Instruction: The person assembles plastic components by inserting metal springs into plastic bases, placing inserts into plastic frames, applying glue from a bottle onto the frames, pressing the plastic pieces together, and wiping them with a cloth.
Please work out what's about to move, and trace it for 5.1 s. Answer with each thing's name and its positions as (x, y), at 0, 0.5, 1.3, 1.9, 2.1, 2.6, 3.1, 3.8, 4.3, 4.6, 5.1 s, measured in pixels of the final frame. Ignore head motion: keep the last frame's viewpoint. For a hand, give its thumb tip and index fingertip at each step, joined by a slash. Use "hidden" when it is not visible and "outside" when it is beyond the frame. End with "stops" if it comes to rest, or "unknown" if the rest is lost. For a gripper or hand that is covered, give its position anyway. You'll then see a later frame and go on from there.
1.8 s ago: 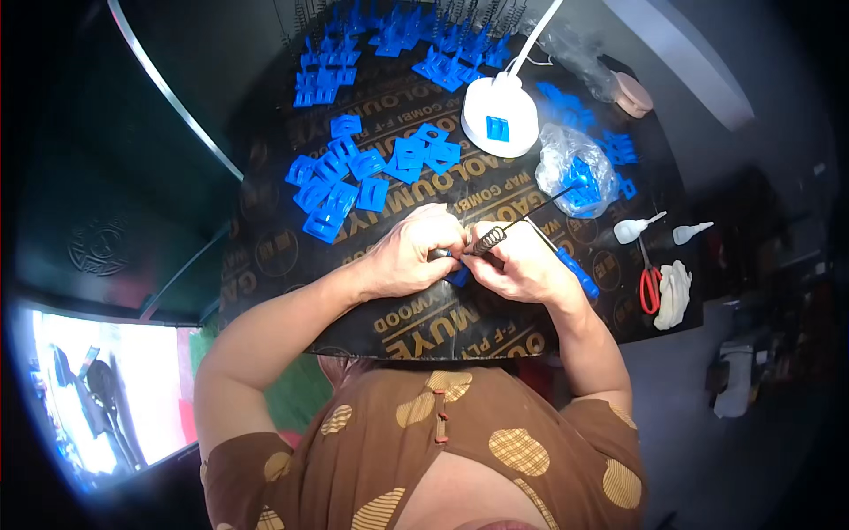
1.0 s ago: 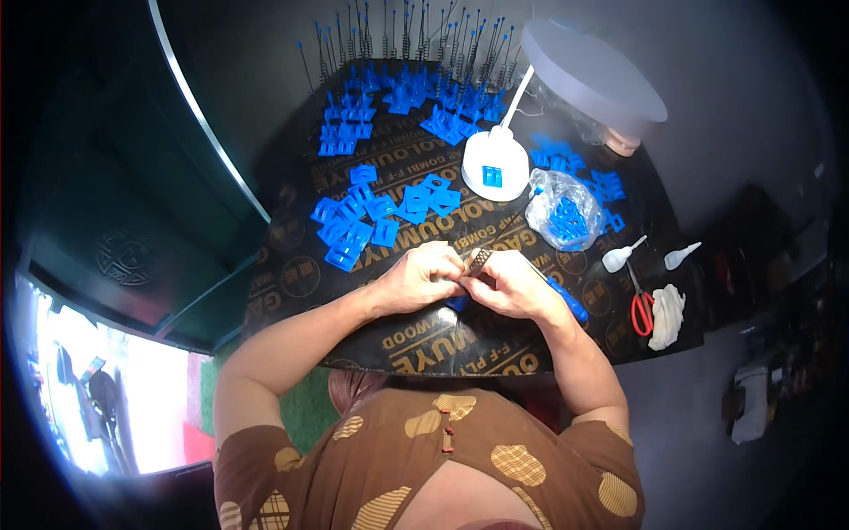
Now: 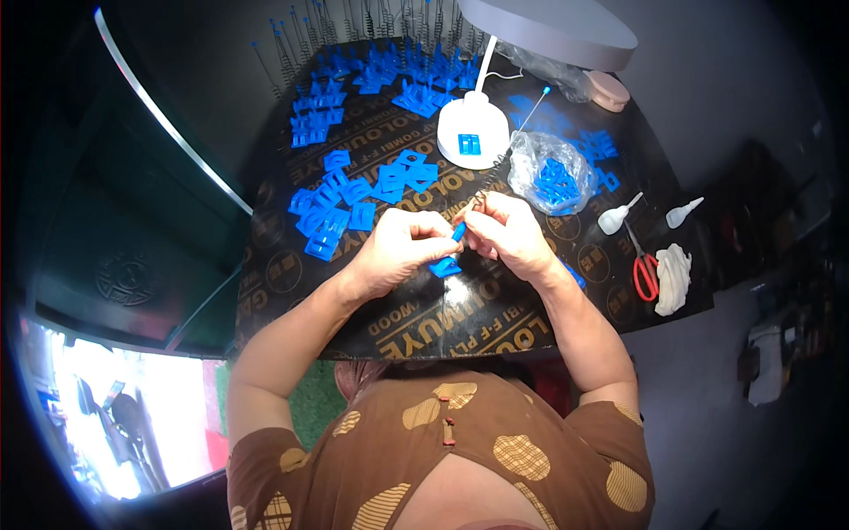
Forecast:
blue plastic base with black spring rod: (470, 216) (469, 220) (468, 227) (468, 233) (463, 235) (466, 234) (463, 234) (456, 233) stops
left hand: (455, 247)/(455, 252) (450, 255)/(450, 256) (448, 262)/(452, 260) (448, 262)/(452, 247) (446, 261)/(449, 247) (445, 261)/(449, 250) (443, 259)/(443, 250) (446, 258)/(438, 251) (445, 258)/(436, 252) (443, 257)/(438, 251) (394, 235)/(427, 219)
right hand: (464, 216)/(467, 229) (463, 219)/(466, 231) (462, 228)/(459, 238) (459, 250)/(453, 242) (456, 250)/(451, 241) (458, 252)/(456, 242) (453, 253)/(449, 245) stops

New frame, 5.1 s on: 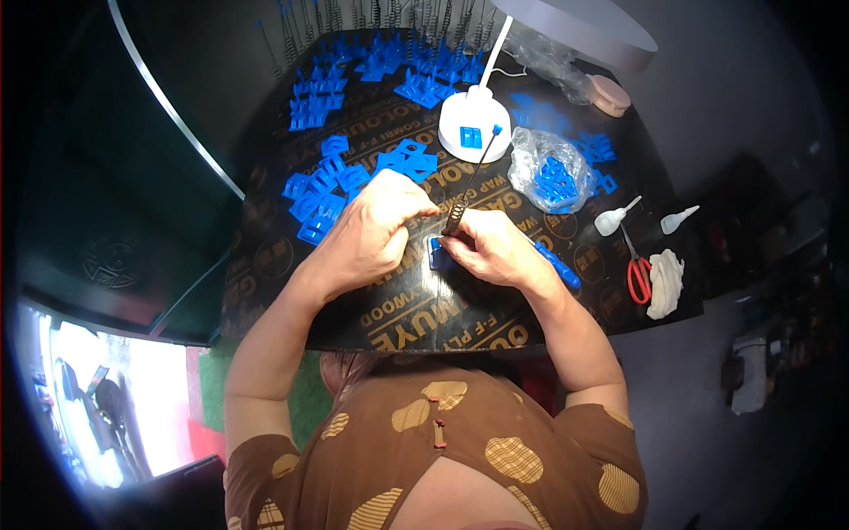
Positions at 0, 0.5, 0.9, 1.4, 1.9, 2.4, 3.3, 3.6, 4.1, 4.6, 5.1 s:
blue plastic base with black spring rod: (452, 223) (433, 226) (450, 212) (443, 223) (448, 216) (453, 223) (467, 218) (471, 217) (466, 218) (476, 213) (456, 220)
left hand: (393, 223)/(427, 209) (509, 367)/(547, 358) (573, 368)/(577, 334) (497, 428)/(500, 386) (425, 331)/(462, 321) (390, 203)/(414, 196) (487, 300)/(482, 295) (545, 279)/(532, 248) (576, 322)/(573, 295) (530, 330)/(528, 305) (557, 318)/(559, 287)

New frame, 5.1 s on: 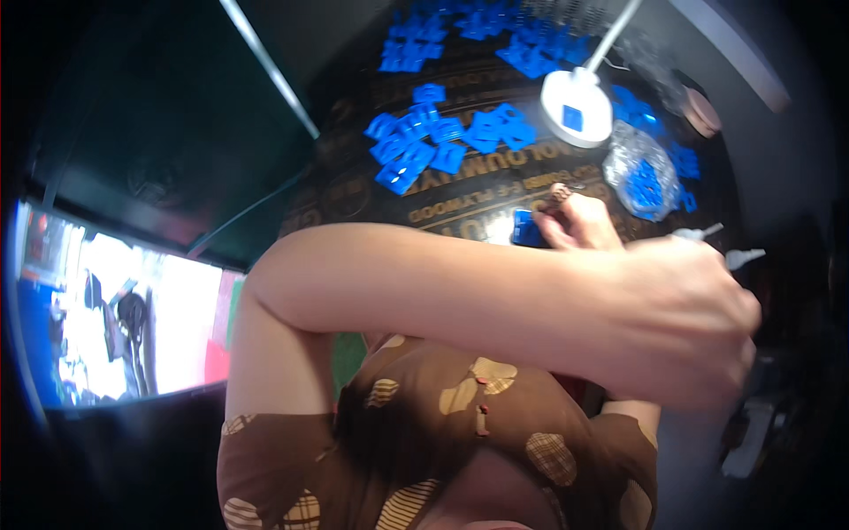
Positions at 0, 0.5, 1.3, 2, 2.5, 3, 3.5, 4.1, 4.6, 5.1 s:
left hand: (652, 337)/(664, 306) (536, 182)/(578, 195) (541, 233)/(546, 237) (535, 227)/(529, 227) (525, 213)/(527, 209) (539, 226)/(542, 236) (521, 233)/(532, 214) stops
right hand: (537, 216)/(545, 214) (539, 228)/(544, 216) (566, 200)/(567, 218) (566, 203)/(562, 215) (564, 201)/(555, 208) (564, 204)/(560, 219) (548, 221)/(552, 217) (547, 222)/(549, 213) (548, 224)/(547, 211) (545, 224)/(551, 219)

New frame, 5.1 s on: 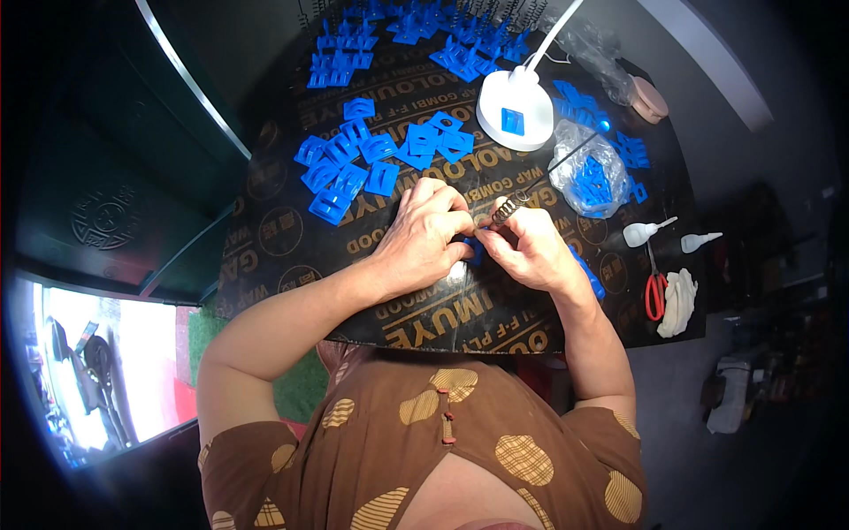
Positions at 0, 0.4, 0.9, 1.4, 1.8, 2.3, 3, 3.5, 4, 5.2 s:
blue plastic base with black spring rod: (499, 216) (498, 217) (497, 212) (492, 213) (487, 212) (448, 176) (403, 41) (405, 45) (399, 48) (403, 53)
left hand: (464, 251)/(465, 235) (464, 251)/(465, 235) (462, 248)/(462, 233) (470, 231)/(477, 200) (488, 223)/(486, 207) (449, 173)/(452, 167) (410, 33)/(405, 33) (409, 37)/(405, 37) (400, 43)/(397, 36) (402, 70)/(392, 69)
right hand: (481, 238)/(486, 231) (480, 239)/(486, 230) (480, 231)/(480, 228) (480, 234)/(476, 213) (476, 236)/(481, 222) (472, 241)/(477, 217) (463, 257)/(464, 236) (467, 262)/(474, 245) (466, 265)/(468, 243) (467, 258)/(469, 239)

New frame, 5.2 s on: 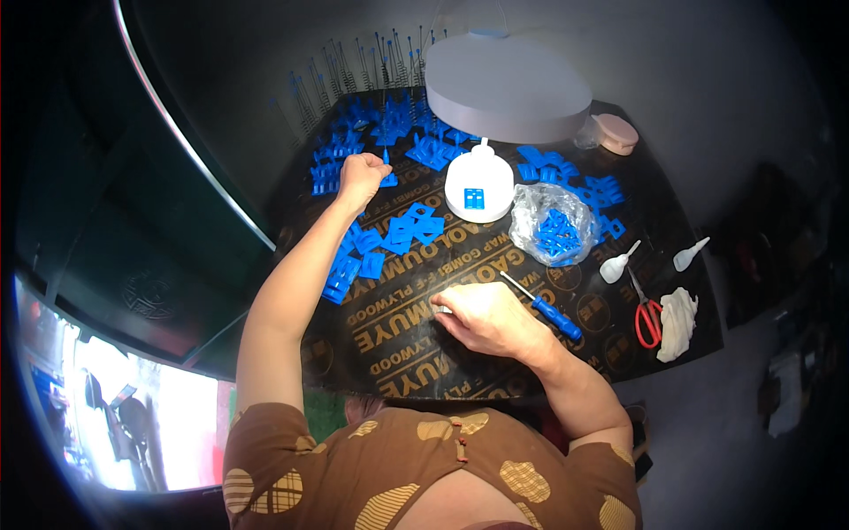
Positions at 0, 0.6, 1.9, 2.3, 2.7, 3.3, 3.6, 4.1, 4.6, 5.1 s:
blue plastic base with black spring rod: (386, 154) (419, 222) (478, 261) (483, 263) (482, 265) (472, 269) (460, 279) (450, 272) (367, 186) (375, 144)
left hand: (388, 169)/(380, 169) (412, 251)/(420, 250) (451, 311)/(446, 275) (454, 314)/(447, 278) (457, 318)/(449, 282) (449, 298)/(446, 272) (454, 290)/(447, 275) (444, 278)/(440, 271) (369, 178)/(369, 177) (376, 136)/(377, 138)
right hand: (442, 319)/(441, 303) (458, 276)/(450, 273) (467, 269)/(463, 268) (457, 282)/(460, 276) (456, 282)/(462, 281) (456, 291)/(465, 286) (456, 303)/(462, 292) (448, 305)/(456, 289) (442, 315)/(444, 296) (443, 321)/(442, 303)

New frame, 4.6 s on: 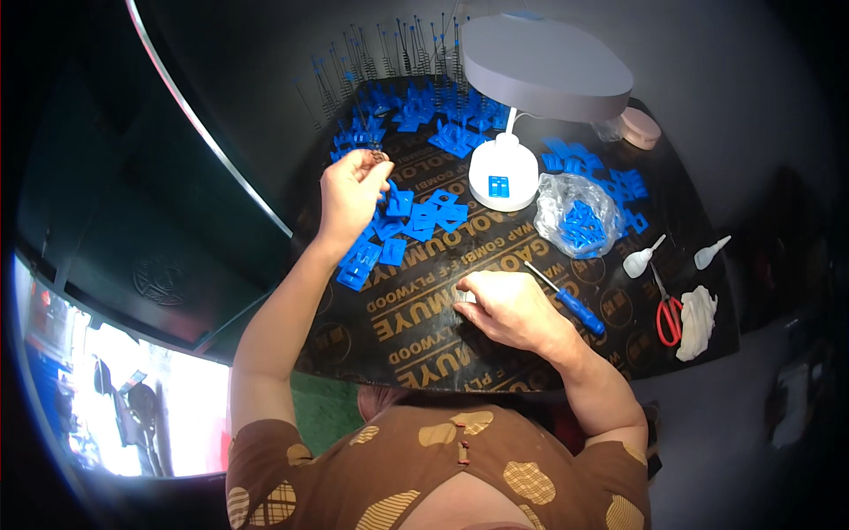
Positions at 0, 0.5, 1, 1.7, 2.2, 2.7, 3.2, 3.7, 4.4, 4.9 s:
blue plastic base with black spring rod: (386, 172) (393, 130) stops
left hand: (388, 163)/(388, 163) (394, 121)/(395, 123) (402, 118)/(399, 122) (447, 164)/(430, 150) (459, 163)/(436, 143) (459, 161)/(439, 143) (461, 160)/(442, 142) (466, 159)/(447, 144) (412, 200)/(398, 163) (429, 177)/(411, 150)
right hand: (462, 308)/(465, 288) (464, 315)/(463, 295) (463, 318)/(476, 305) (464, 320)/(475, 305) (466, 320)/(471, 303) (466, 321)/(469, 303) (465, 321)/(469, 302) (464, 322)/(470, 304) (464, 322)/(468, 306) (463, 320)/(478, 307)

